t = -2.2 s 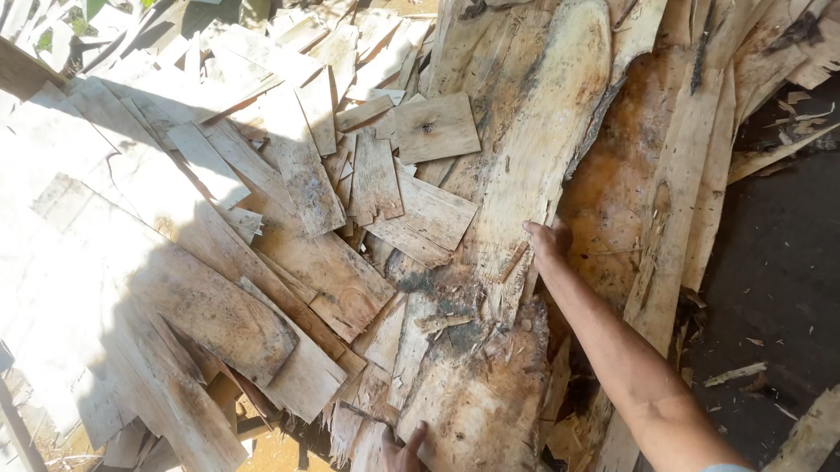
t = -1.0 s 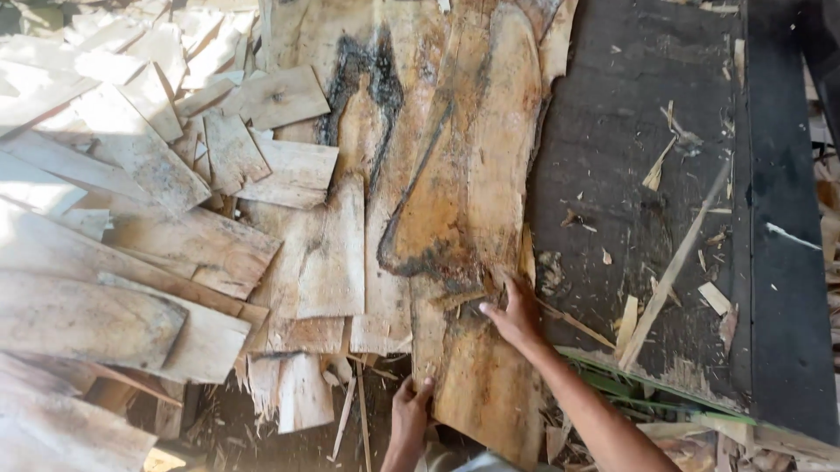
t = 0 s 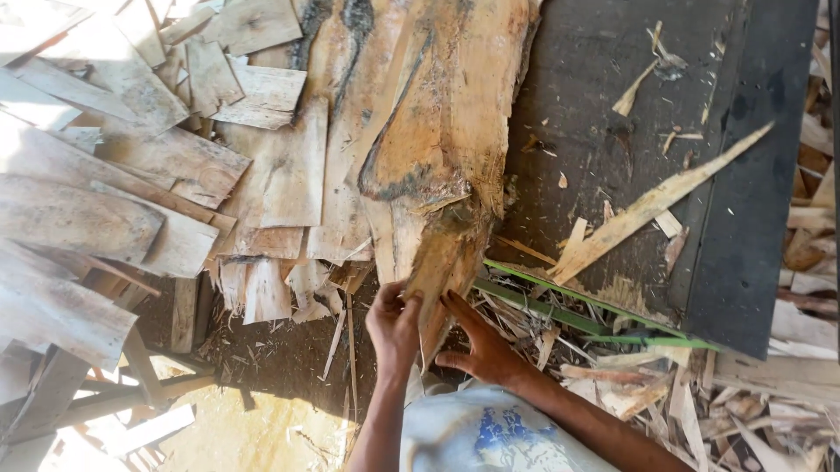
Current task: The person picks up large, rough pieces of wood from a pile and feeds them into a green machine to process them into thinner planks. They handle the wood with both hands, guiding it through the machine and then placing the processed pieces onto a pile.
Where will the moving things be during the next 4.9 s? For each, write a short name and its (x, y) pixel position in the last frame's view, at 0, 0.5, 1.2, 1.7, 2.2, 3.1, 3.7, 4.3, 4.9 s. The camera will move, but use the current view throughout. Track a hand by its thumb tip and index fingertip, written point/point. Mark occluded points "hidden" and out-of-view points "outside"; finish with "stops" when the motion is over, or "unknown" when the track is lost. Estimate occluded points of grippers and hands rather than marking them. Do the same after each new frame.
large stained veneer sheet: (423, 144) (438, 160) (418, 141) (437, 132) stops
long orange-tan veneer strip: (483, 79) (504, 98) (478, 61) (486, 70) (486, 70) (494, 83) (495, 79) (561, 123) (607, 233)
thin pointed wood scrap: (654, 206) (672, 206) (641, 192) outside hidden hidden hidden hidden hidden
left hand: (416, 293)/(413, 285) (376, 299)/(368, 291) (450, 225)/(420, 200) (464, 169)/(439, 150) (461, 167)/(438, 149) (447, 166)/(439, 151) (441, 165)/(440, 150) (460, 161)/(448, 146) (590, 268)/(583, 250)
right hand: (435, 360)/(447, 297) (564, 268)/(603, 247) (633, 259)/(650, 229) (645, 265)/(641, 256) (522, 304)/(534, 290) (501, 178)/(524, 162) (509, 158)/(517, 153) (546, 231)/(537, 232) (644, 338)/(617, 329)

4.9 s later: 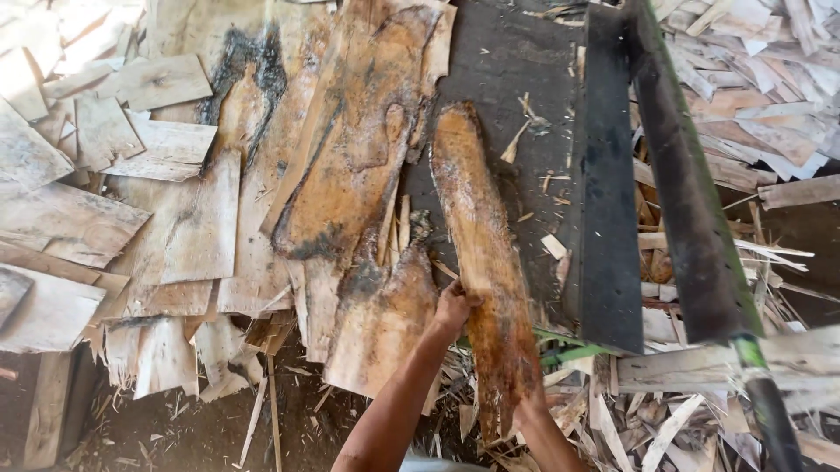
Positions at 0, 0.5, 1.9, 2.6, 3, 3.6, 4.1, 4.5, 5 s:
long orange-tan veneer strip: (486, 262) (575, 290) (609, 226) (605, 212) (585, 226) (582, 228) (601, 227) (603, 259) (610, 237)
green cutter blade lever: (689, 177) (689, 177) (654, 204) (624, 211) (646, 205) (653, 212) (649, 212) (663, 210) (651, 205)
braided rope: hidden (603, 138) (603, 424) (552, 431) (592, 435) (542, 409) (548, 405) (564, 406) (576, 424)
left hand: (482, 296)/(475, 280) (550, 320)/(547, 293) (585, 319)/(571, 280) (581, 317)/(566, 279) (543, 324)/(536, 284) (545, 345)/(546, 307) (554, 302)/(559, 297) (567, 341)/(554, 302) (576, 325)/(561, 288)
right hand: (533, 354)/(513, 350) (583, 399)/(583, 380) (668, 426)/(687, 385) (619, 419)/(644, 388) (673, 430)/(689, 391) (672, 419)/(690, 391) (665, 420)/(684, 396) (686, 420)/(703, 385) (680, 423)/(702, 383)

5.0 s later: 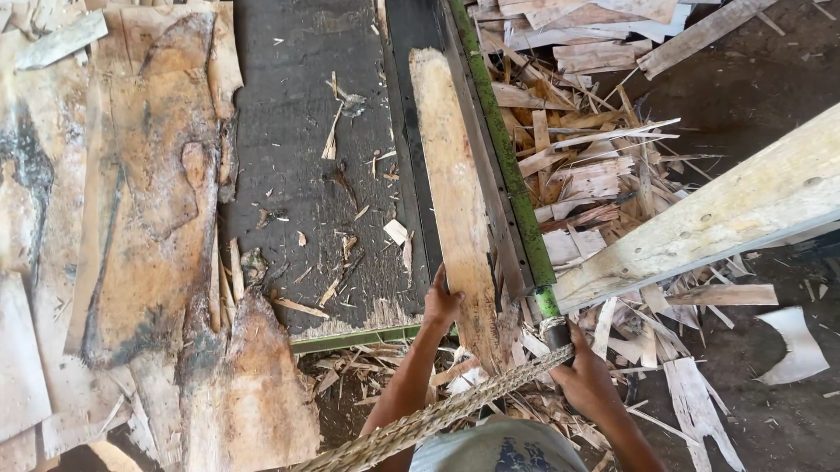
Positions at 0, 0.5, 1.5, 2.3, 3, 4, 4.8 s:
long orange-tan veneer strip: (457, 203) (455, 195) (448, 192) (395, 189) (339, 225) (326, 248) (314, 235)
green cutter blade lever: (499, 151) (502, 152) (499, 168) (503, 168) (517, 180) (519, 163) (503, 168)
braided rope: (440, 413) (461, 415) (486, 425) (458, 434) (507, 438) (552, 425) (474, 431)
left hand: (461, 296)/(440, 264) (460, 287)/(439, 255) (446, 277)/(442, 256) (422, 259)/(421, 261) (365, 240)/(368, 238) (394, 240)/(385, 241) (384, 253)/(376, 254)
right hand: (553, 368)/(568, 320) (554, 369)/(571, 319) (541, 369)/(558, 332) (547, 374)/(556, 325) (543, 357)/(564, 338) (572, 351)/(583, 318) (545, 369)/(554, 331)

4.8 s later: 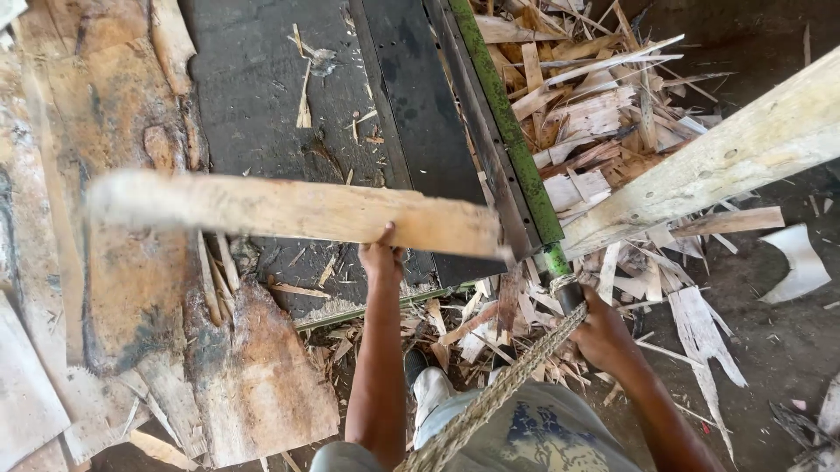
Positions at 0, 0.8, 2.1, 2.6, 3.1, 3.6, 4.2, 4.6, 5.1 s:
long orange-tan veneer strip: (308, 212) (338, 256) (258, 203) (294, 188) (300, 195) (304, 181) (385, 229) (398, 234) (381, 223)
green cutter blade lever: (505, 118) (502, 109) (498, 120) (503, 67) (494, 110) (502, 102) (512, 104) stops
braided rope: (496, 393) (473, 395) (485, 375) (528, 325) (478, 357) (366, 418) outside stops
left hand: (385, 224)/(377, 225) (331, 293)/(332, 288) (305, 210)/(286, 206) (309, 200)/(300, 202) (315, 205)/(310, 201) (290, 196)/(279, 186) (370, 250)/(372, 244) (436, 295)/(427, 286) (422, 278)/(402, 271)
right hand: (564, 327)/(570, 288) (573, 319)/(576, 280) (559, 321)/(568, 279) (600, 299)/(594, 252) (554, 312)/(558, 291) (603, 301)/(583, 276) (506, 336)/(501, 327) (487, 361)/(482, 353) (488, 380)/(487, 381)

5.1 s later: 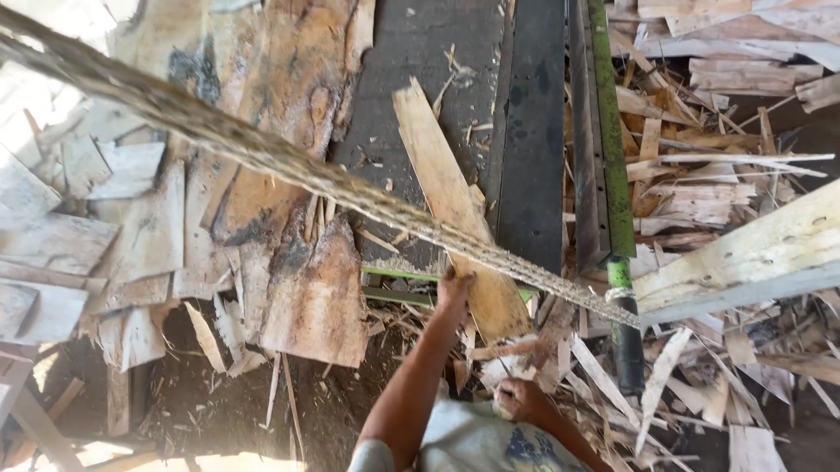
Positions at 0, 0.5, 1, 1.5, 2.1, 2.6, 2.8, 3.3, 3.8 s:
long orange-tan veneer strip: (457, 216) (440, 234) (445, 238) (443, 246) (377, 219) (370, 249) (371, 249) (364, 241) (324, 198)
braided rope: (328, 181) (328, 181) (328, 181) (328, 181) (328, 181) (328, 181) (328, 181) (328, 181) (408, 215)
left hand: (473, 275)/(458, 265) (437, 299)/(433, 283) (444, 308)/(436, 289) (435, 307)/(423, 290) (317, 298)/(330, 280) (375, 284)/(388, 282) (369, 273)/(381, 272) (351, 269)/(344, 257) (318, 214)/(320, 209)
right hand: (498, 395)/(497, 397) (536, 393)/(537, 382) (517, 374)/(507, 369) (496, 382)/(490, 370) (540, 385)/(531, 389) (548, 395)/(541, 404) (550, 393)/(544, 405) (580, 376)/(569, 377) (617, 341)/(634, 314)

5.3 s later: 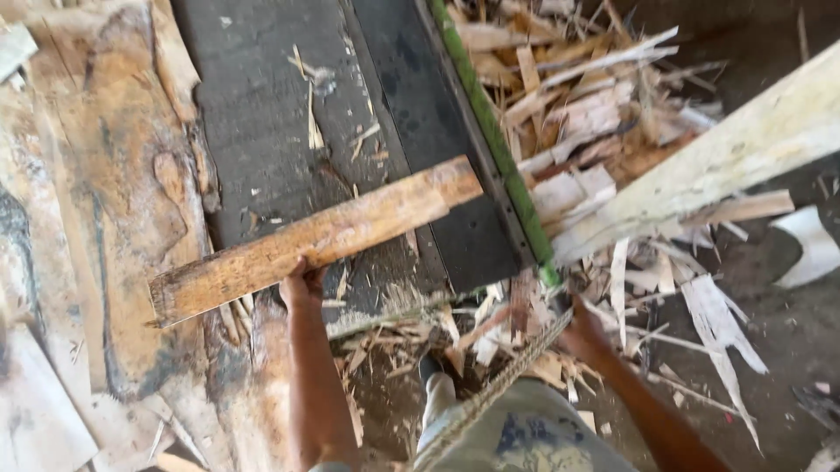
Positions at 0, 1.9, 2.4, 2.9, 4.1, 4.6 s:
large stained veneer sheet: (138, 256) (138, 256) (138, 256) (174, 280) (126, 290) (127, 270)
long orange-tan veneer strip: (319, 240) outside hidden hidden hidden hidden
left hand: (299, 258)/(305, 258) outside outside (224, 466)/(235, 457) (189, 453)/(152, 455) (169, 318)/(128, 332)
right hand: (558, 325)/(571, 292) (294, 439)/(312, 439) outside/(251, 441) (335, 423)/(359, 382) (358, 447)/(361, 423) (369, 388)/(371, 370)

